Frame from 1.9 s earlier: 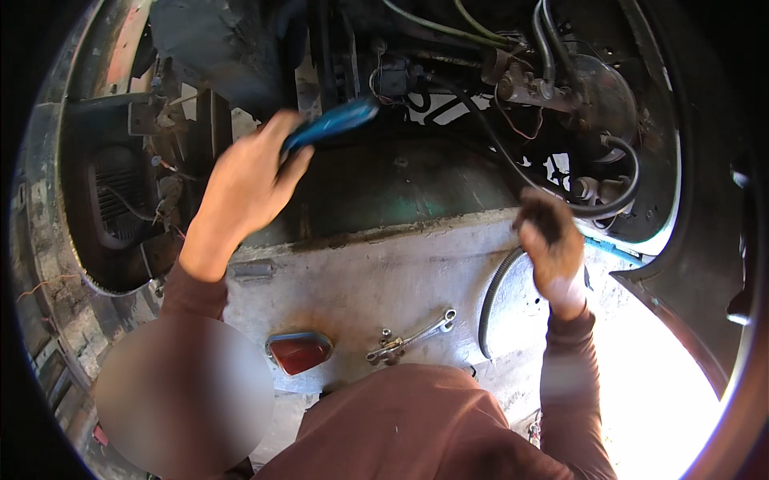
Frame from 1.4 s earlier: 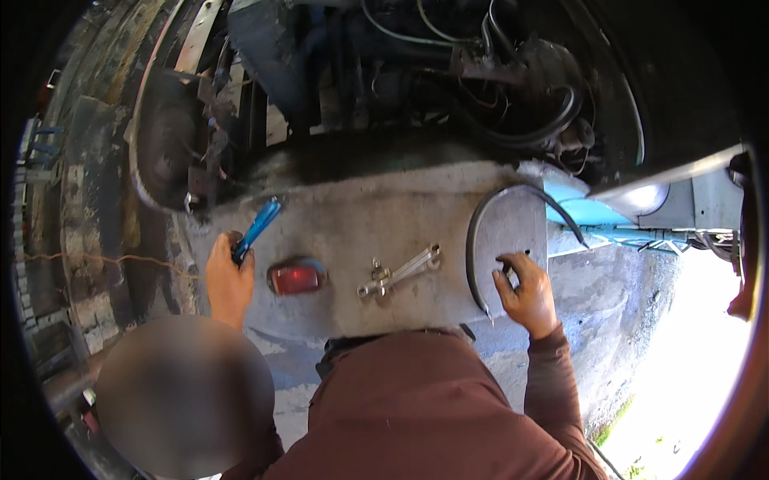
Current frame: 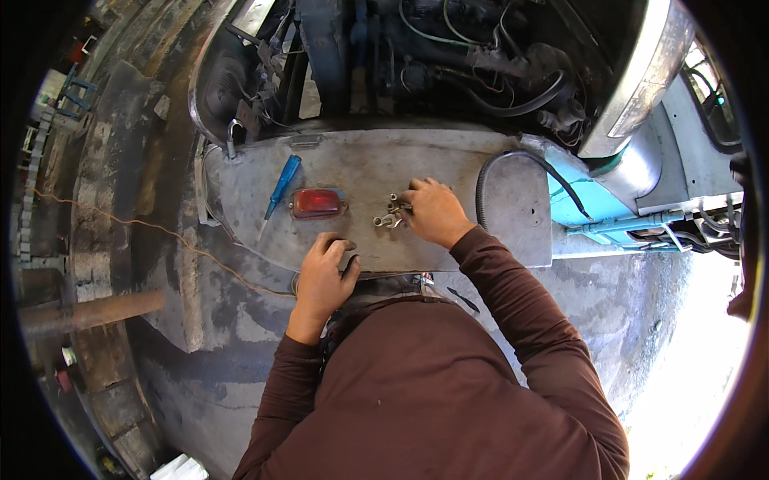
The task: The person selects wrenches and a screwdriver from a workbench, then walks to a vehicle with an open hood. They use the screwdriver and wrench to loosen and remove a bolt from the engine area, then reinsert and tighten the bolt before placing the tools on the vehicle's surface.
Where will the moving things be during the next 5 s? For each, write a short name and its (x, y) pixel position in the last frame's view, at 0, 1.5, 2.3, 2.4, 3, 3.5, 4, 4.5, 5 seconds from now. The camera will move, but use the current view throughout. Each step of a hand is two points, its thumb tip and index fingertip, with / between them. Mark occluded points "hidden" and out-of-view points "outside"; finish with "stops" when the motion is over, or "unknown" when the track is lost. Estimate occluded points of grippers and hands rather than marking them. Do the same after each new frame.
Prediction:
black corrugated battery cable with ring terminals: (507, 154) (508, 14) (302, 145) (308, 171) (253, 260) (250, 259) (248, 255) (255, 265) (257, 265)
small metal bolt: hidden hidden (478, 168) (448, 183) hidden hidden (402, 226) (405, 215) (384, 206)
left hand: (356, 259)/(350, 246) outside (278, 150)/(271, 117) (292, 175)/(287, 149) (335, 227)/(333, 199) (350, 219)/(350, 214) (360, 203)/(361, 220) (376, 217)/(377, 228) (381, 215)/(381, 226)
right hand: (405, 213)/(404, 201) (579, 225)/(587, 219) (481, 174)/(492, 164) (452, 183)/(458, 167) (421, 219)/(423, 214) (410, 234)/(414, 226) (402, 233)/(407, 222) (406, 216)/(407, 221) (390, 210)/(392, 215)

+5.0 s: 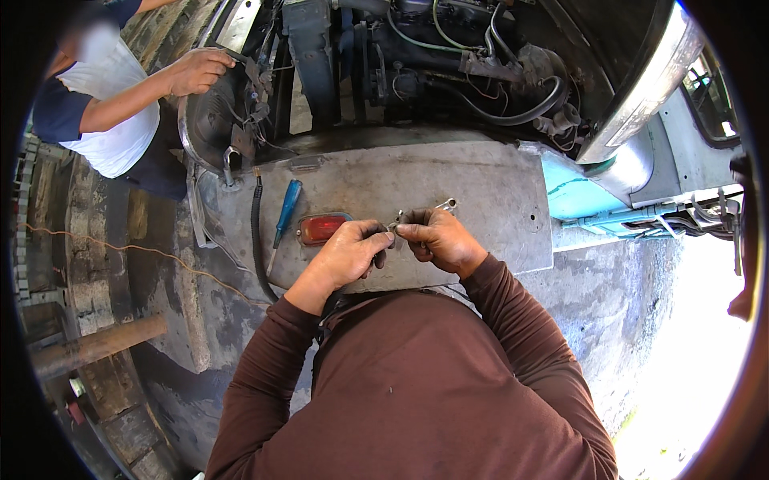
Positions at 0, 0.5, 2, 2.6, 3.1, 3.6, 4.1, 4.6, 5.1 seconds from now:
black corrugated battery cable with ring terminals: (267, 290) (266, 290) (307, 231) (350, 165) (346, 173) (374, 180) (388, 196) (386, 186) (500, 124)
left hand: (391, 236)/(391, 246) (388, 233)/(390, 246) (356, 190)/(370, 158) (373, 125)/(367, 124) (367, 129)/(361, 127) (395, 123)/(389, 132) (406, 137)/(413, 137) (408, 136)/(414, 137) (412, 136)/(414, 134)
right hand: (399, 230)/(401, 235) (427, 230)/(417, 221) (426, 161)/(421, 151) (417, 131)/(416, 130) (412, 136)/(409, 133) (426, 141)/(411, 139) (426, 140)/(418, 139) (374, 172)/(395, 148) (487, 105)/(485, 103)

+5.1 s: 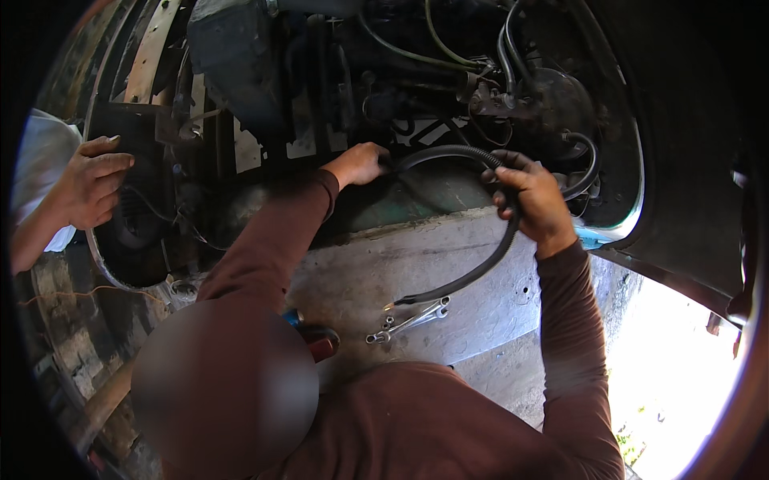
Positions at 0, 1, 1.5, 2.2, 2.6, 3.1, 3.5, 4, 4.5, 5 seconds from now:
black corrugated battery cable with ring terminals: (502, 174) (460, 134) (429, 189) (406, 143) (406, 138) (408, 138) (416, 135) (418, 134) (411, 135) (396, 160)
right hand: (497, 170)/(490, 156) (442, 163)/(445, 158) (425, 160)/(425, 154) (413, 146)/(427, 137) (422, 136)/(429, 131) (429, 123)/(434, 120) (436, 105)/(444, 97) (434, 104)/(442, 94) (428, 111)/(444, 102) (426, 146)/(422, 132)

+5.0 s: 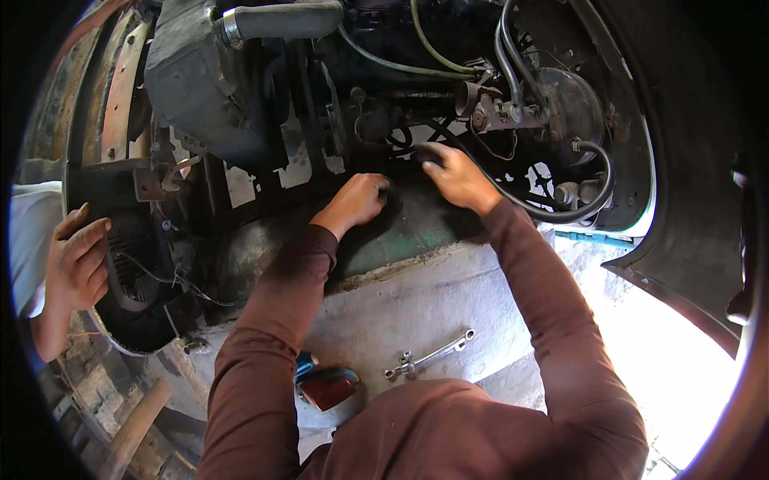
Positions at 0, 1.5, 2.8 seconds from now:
left hand: (383, 201)/(390, 188) (383, 189)/(385, 177) (370, 180)/(371, 170)
right hand: (428, 165)/(422, 149) (441, 361)/(430, 349) (422, 346)/(415, 338)

